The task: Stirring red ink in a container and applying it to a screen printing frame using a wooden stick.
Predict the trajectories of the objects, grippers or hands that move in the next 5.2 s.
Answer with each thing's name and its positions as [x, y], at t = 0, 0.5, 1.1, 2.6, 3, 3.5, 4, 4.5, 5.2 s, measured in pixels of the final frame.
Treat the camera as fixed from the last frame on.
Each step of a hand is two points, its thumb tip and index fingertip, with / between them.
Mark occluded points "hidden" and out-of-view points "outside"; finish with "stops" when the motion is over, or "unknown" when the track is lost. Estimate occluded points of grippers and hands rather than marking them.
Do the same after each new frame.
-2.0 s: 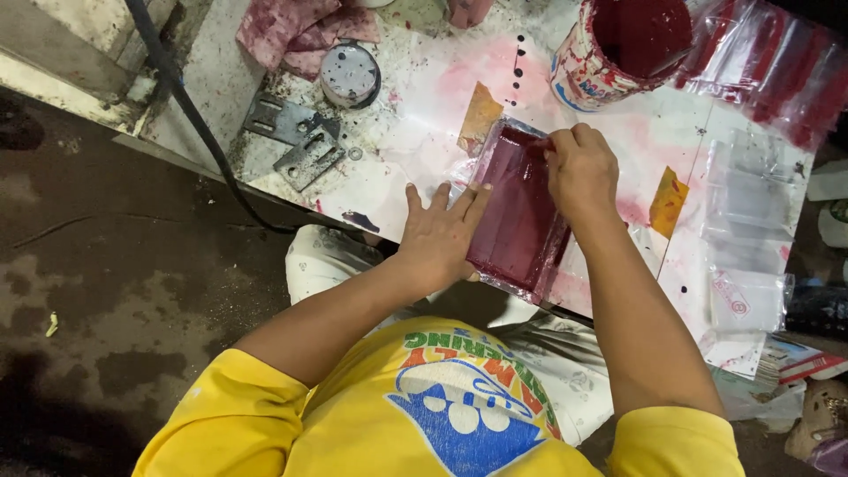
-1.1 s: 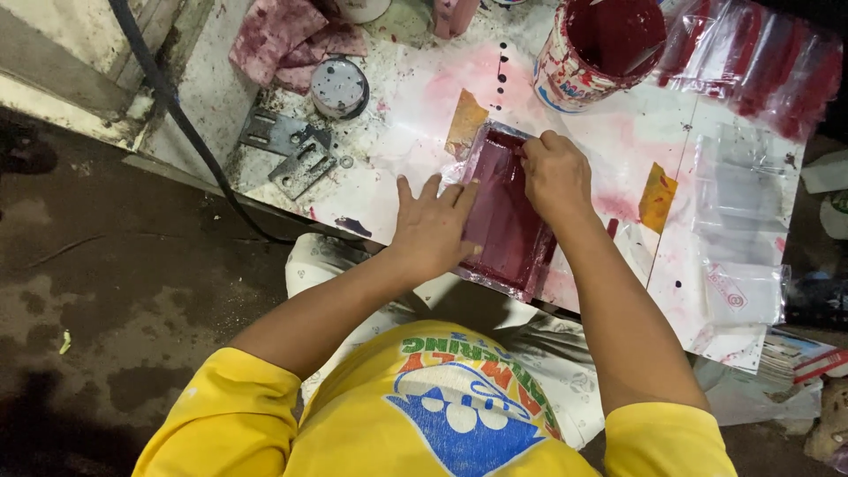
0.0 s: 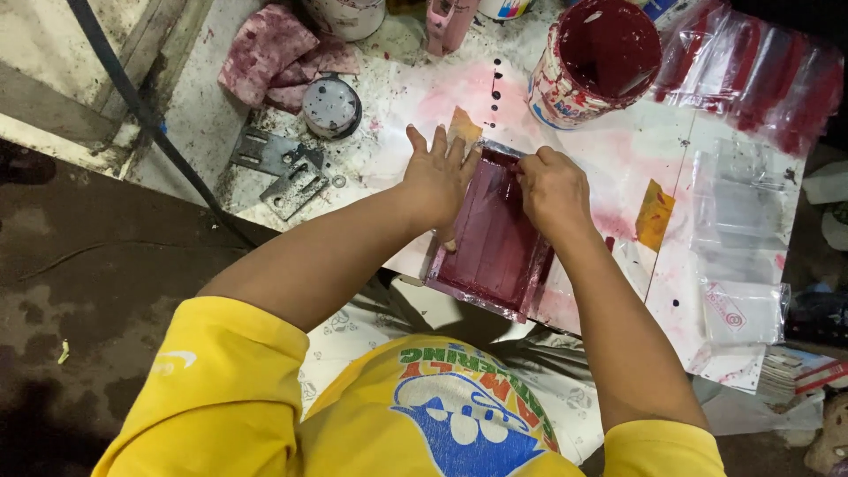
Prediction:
small red ink-covered squeegee: [514, 168] [487, 271] [512, 211] [521, 166] [487, 279] [523, 209] [525, 170] [526, 168] [497, 158]
left hand: [438, 244]/[474, 157] [433, 234]/[471, 158] [434, 228]/[475, 160] [434, 240]/[505, 162] [434, 231]/[503, 162] [440, 235]/[496, 156] [446, 250]/[469, 153] [447, 282]/[442, 221] [453, 291]/[448, 235]
right hand: [522, 171]/[527, 177] [492, 278]/[497, 284] [521, 208]/[524, 204] [524, 172]/[530, 168] [494, 283]/[501, 289] [529, 211]/[533, 201] [523, 179]/[534, 172] [522, 179]/[533, 175] [505, 161]/[506, 158]

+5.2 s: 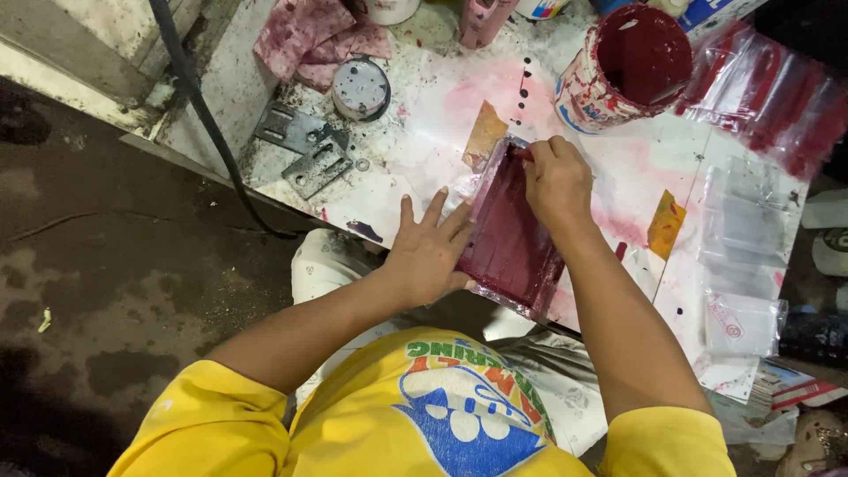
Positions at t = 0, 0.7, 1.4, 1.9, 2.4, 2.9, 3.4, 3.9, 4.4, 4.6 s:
small red ink-covered squeegee: [522, 155] [516, 159] [489, 263] [539, 163] [541, 162] [549, 171] [554, 169] [530, 171] [512, 272] [553, 196]
left hand: [472, 282]/[470, 227] [462, 281]/[469, 227] [461, 286]/[479, 200] [461, 284]/[474, 221] stops
right hand: [529, 158]/[531, 156] [520, 166]/[523, 165] [486, 270]/[490, 258] [543, 170]/[543, 163] [545, 167]/[547, 163] [550, 174]/[554, 174] [552, 176]/[559, 172] [533, 172]/[538, 176] [507, 272]/[514, 266] [558, 202]/[558, 193]

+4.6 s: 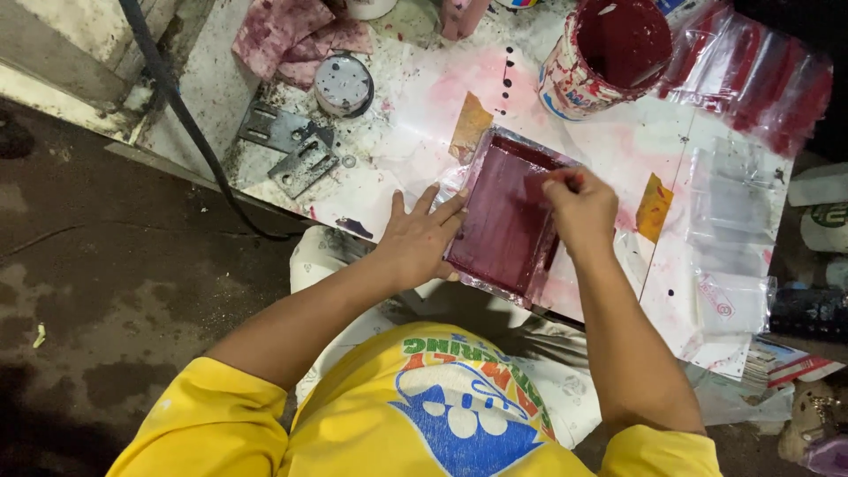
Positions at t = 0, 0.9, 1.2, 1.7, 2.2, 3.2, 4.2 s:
small red ink-covered squeegee: [541, 184] [534, 152] [528, 158] [530, 173] [507, 278] [536, 167] [493, 277]
left hand: [453, 275]/[461, 218] [454, 275]/[462, 217] [465, 274]/[463, 217] [476, 280]/[465, 219] stops
right hand: [546, 190]/[546, 181] [543, 158]/[548, 146] [537, 165]/[541, 163] [535, 177]/[537, 181] [505, 283]/[514, 288] [532, 174]/[540, 168] [496, 282]/[504, 294]

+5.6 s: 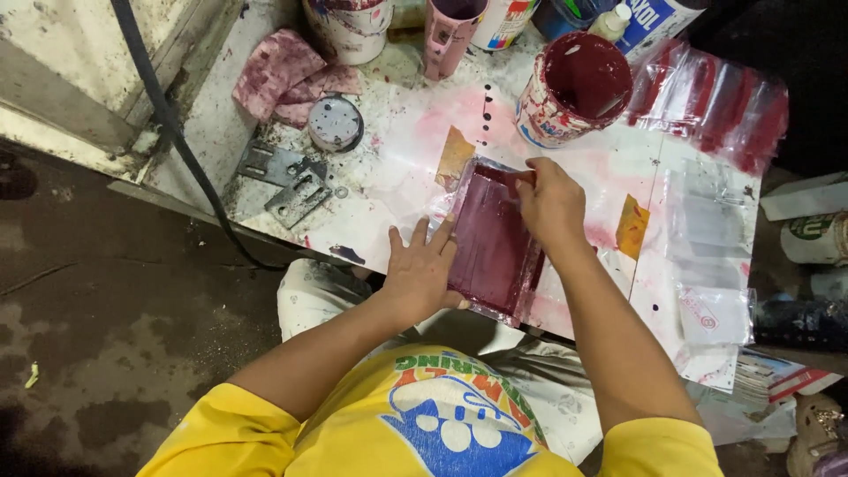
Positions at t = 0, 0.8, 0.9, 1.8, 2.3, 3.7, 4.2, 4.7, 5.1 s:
small red ink-covered squeegee: [521, 179] [486, 297] [485, 294] [514, 195] [498, 185] [515, 188] [515, 176] [504, 181] [496, 207]
right hand: [524, 181]/[529, 165] [485, 300]/[496, 311] [488, 299]/[495, 310] [511, 202]/[518, 193] [502, 193]/[507, 193] [509, 195]/[517, 189] [521, 178]/[520, 170] [510, 183]/[510, 181] [496, 215]/[502, 218]

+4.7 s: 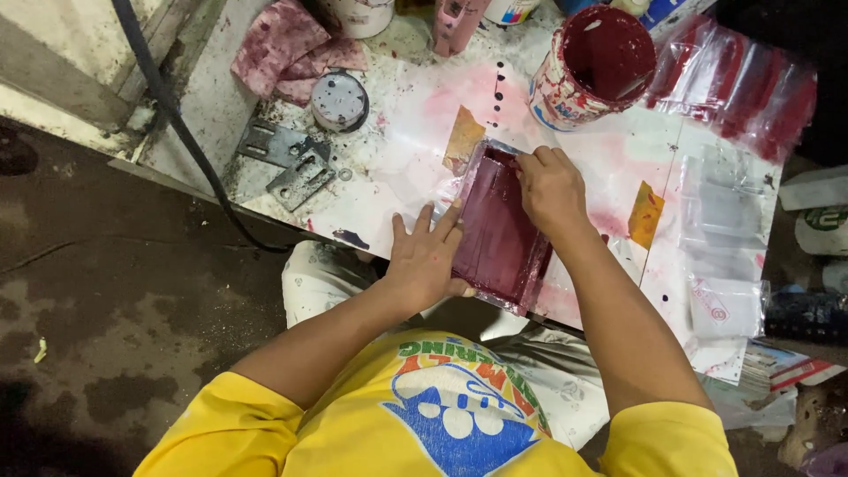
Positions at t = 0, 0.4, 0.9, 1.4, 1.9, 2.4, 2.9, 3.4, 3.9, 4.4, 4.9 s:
small red ink-covered squeegee: [514, 164] [505, 192] [490, 283] [525, 211] [529, 175] [528, 172] [508, 214] [485, 287] [516, 230] [500, 173] [486, 277]
right hand: [520, 167]/[520, 165] [504, 200]/[511, 203] [492, 284]/[499, 293] [531, 200]/[534, 187] [522, 183]/[532, 178] [526, 179]/[536, 166] [509, 218]/[516, 228] [486, 298]/[490, 301] [511, 235]/[514, 230] [502, 179]/[508, 178] [486, 284]/[497, 282]

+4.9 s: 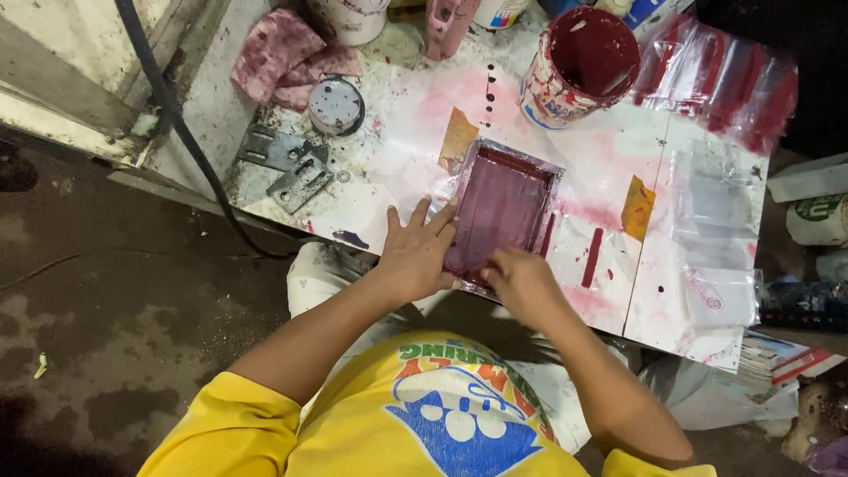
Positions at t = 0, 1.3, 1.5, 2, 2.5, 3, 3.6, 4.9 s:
small red ink-covered squeegee: [484, 272] [523, 173] [514, 162] [481, 275] [511, 219] [487, 160] [480, 254] [528, 180]
left hand: [454, 282]/[452, 228] [452, 282]/[451, 229] [453, 282]/[452, 229] [453, 282]/[453, 228] [454, 285]/[453, 229] [455, 284]/[455, 202] stops
right hand: [483, 278]/[494, 276] [524, 179]/[533, 165] [520, 165]/[526, 163] [483, 278]/[496, 290] [503, 218]/[504, 213] [492, 164]/[496, 164] [485, 251]/[487, 243] [532, 178]/[537, 169]

